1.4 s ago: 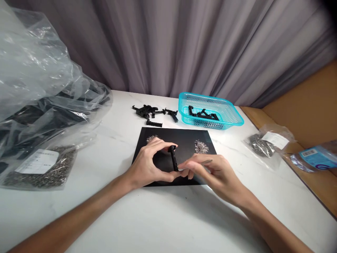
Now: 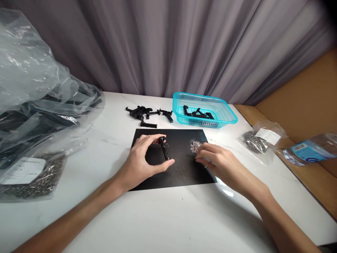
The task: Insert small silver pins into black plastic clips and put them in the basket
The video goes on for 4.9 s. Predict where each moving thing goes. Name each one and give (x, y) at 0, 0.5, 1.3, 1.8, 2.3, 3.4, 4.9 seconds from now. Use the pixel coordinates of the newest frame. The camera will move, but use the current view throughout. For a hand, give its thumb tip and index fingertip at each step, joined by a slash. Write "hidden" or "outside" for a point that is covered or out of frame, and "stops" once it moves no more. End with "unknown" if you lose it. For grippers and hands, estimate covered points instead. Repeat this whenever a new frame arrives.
black plastic clip: (164, 150) (174, 164) (176, 166) (177, 168) stops
thin metal tool: (208, 164) (206, 164) (205, 163) (206, 168) (204, 168) (190, 183) (191, 155)
left hand: (171, 159)/(166, 137) (178, 178)/(178, 150) (179, 181)/(181, 152) (180, 182)/(182, 150) (181, 182)/(182, 151) (179, 184)/(180, 157) (182, 188)/(182, 158)
right hand: (202, 157)/(199, 164) (189, 161)/(188, 164) (184, 160)/(182, 156) (186, 156)/(182, 157) (183, 157)/(180, 157) (181, 163)/(177, 167) (188, 153)/(182, 159)

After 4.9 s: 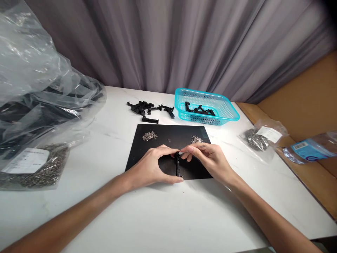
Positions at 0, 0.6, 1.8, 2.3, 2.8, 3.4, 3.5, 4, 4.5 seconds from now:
black plastic clip: (177, 164) (176, 141) hidden hidden hidden hidden hidden hidden hidden
black plastic clip: (150, 120) (150, 120) (137, 119) (138, 123) (157, 154) (160, 153) (163, 152) (169, 150) (170, 150)
thin metal tool: (192, 150) (186, 146) (181, 154) (182, 155) (188, 153) (186, 152) (186, 153) (191, 151) (192, 157)
left hand: (182, 182)/(183, 153) (174, 159)/(170, 131) (143, 125)/(148, 124) (143, 123)/(145, 119) (162, 135)/(160, 148) (166, 138)/(166, 150) (168, 141)/(172, 151) (176, 163)/(174, 139) (176, 164)/(175, 135)
right hand: (189, 148)/(182, 154) (181, 147)/(179, 147) (178, 144)/(174, 146) (180, 148)/(175, 148) (182, 146)/(177, 145) (181, 148)/(177, 151) (180, 149)/(177, 152) (181, 150)/(178, 147) (177, 155)/(176, 160)

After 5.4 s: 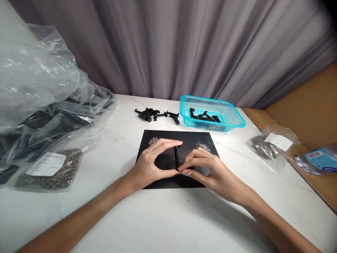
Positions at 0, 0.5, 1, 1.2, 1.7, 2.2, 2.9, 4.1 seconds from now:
black plastic clip: (176, 158) (179, 163) (179, 167) (179, 162) (176, 157) (176, 158) (175, 159) (174, 154)
thin metal tool: (193, 170) hidden hidden hidden (208, 151) (196, 163) (193, 165) hidden
left hand: (178, 167)/(183, 145) (178, 171)/(186, 150) (176, 172)/(186, 153) (176, 169)/(184, 149) (180, 171)/(180, 142) (179, 171)/(179, 146) (178, 172)/(179, 147) (181, 166)/(176, 144)
right hand: (184, 172)/(181, 176) (181, 174)/(182, 173) (179, 179)/(181, 178) (179, 174)/(182, 173) (201, 146)/(187, 159) (187, 167)/(185, 169) (185, 169)/(183, 172) (201, 147)/(197, 140)

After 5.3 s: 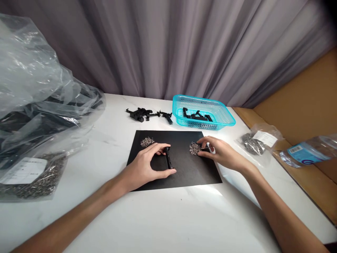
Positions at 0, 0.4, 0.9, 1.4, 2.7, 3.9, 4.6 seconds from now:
black plastic clip: (168, 158) (168, 159) (169, 160) (169, 160) (173, 165) stops
thin metal tool: (207, 147) (209, 144) (209, 143) (208, 147) (193, 159) (185, 162) (183, 162)
left hand: (174, 170)/(171, 148) (174, 171)/(172, 148) (174, 172)/(171, 149) (174, 172)/(172, 149) (178, 180)/(175, 154) (178, 181)/(174, 155) (177, 180)/(173, 157)
right hand: (197, 152)/(197, 145) (197, 144)/(197, 144) (200, 141)/(198, 144) (199, 147)/(199, 149) (182, 160)/(184, 160) (178, 155)/(174, 157) (177, 155)/(176, 156)

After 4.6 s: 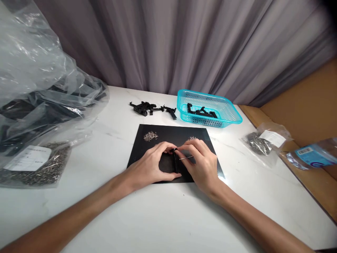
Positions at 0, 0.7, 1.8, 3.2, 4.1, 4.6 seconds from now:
thin metal tool: (186, 157) (182, 162) (187, 164) (183, 163) (183, 165) (181, 165)

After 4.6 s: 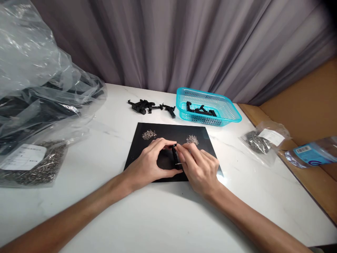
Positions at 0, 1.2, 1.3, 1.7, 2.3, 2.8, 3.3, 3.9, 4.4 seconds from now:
thin metal tool: (180, 164) (181, 170) (180, 170) (185, 166) (190, 163) (188, 161) (189, 158) (185, 158) (184, 158)
left hand: (178, 168)/(178, 146) (179, 172)/(177, 148) (178, 172)/(176, 148) (178, 174)/(177, 146) (178, 174)/(177, 149) (178, 170)/(178, 147) (179, 172)/(178, 148) (180, 172)/(180, 151) (181, 174)/(181, 152)
right hand: (183, 151)/(177, 147) (178, 155)/(175, 152) (179, 156)/(175, 152) (180, 151)/(176, 149) (181, 149)/(177, 150) (181, 148)/(174, 148) (180, 147)/(178, 149) (179, 148)/(180, 150) (181, 149)/(183, 151)

